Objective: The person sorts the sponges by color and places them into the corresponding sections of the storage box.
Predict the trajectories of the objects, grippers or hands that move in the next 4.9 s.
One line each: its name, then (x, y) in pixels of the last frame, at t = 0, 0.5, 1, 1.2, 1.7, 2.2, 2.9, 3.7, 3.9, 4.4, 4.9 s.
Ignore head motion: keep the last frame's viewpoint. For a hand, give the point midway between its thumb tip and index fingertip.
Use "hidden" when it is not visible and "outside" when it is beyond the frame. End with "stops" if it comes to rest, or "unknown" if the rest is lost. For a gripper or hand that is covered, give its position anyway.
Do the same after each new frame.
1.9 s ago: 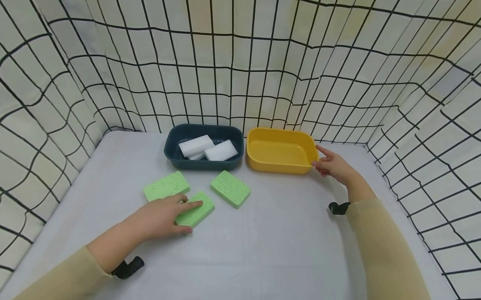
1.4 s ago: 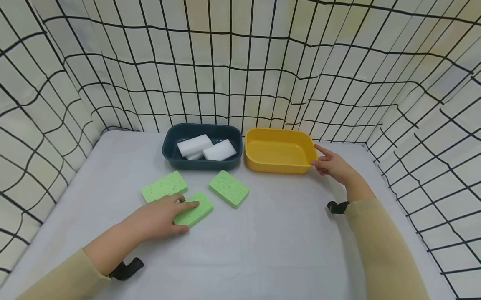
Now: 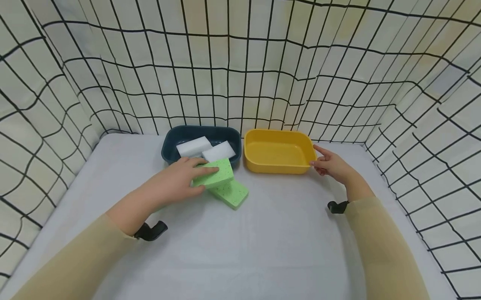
green sponge: (213, 174) (239, 151) (260, 144) (268, 147) (268, 156) stops
left hand: (203, 177) (228, 154) (249, 147) (254, 151) (258, 154) (259, 153) (255, 156) (231, 171) (225, 174) (221, 187) (222, 192)

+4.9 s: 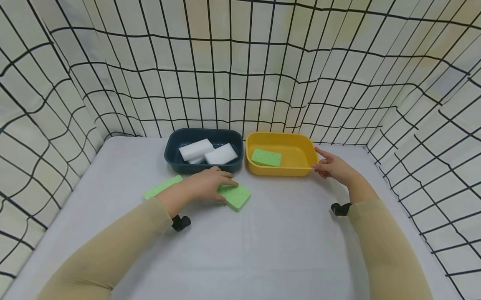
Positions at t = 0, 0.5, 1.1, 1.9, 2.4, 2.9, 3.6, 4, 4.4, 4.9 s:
green sponge: (233, 193) (233, 195) (232, 196) (232, 197) (242, 180) (260, 160) (284, 155) stops
left hand: (224, 193) (226, 195) (217, 194) (216, 193) (223, 181) (241, 161) (268, 155) (272, 158) (273, 158) (268, 153)

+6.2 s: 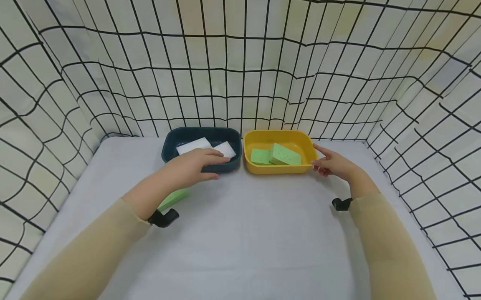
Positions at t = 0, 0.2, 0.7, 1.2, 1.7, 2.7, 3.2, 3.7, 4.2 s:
green sponge: (171, 197) (171, 197) (171, 197) (163, 194) (165, 193) (170, 193) (183, 184) (208, 162) (246, 143)
left hand: (215, 170) (195, 175) (160, 186) (161, 188) (162, 190) (166, 193) (178, 182) (200, 161) (238, 141)

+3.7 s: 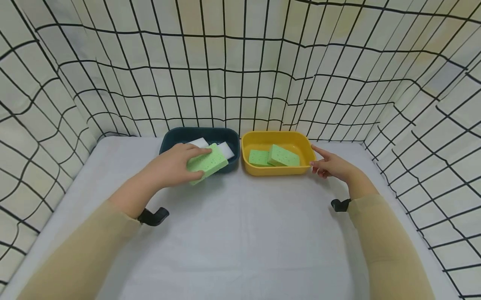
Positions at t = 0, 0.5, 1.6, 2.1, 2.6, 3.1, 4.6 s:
green sponge: (207, 163) (245, 144) (265, 141) (265, 146) stops
left hand: (199, 162) (237, 142) (257, 141) (256, 147) stops

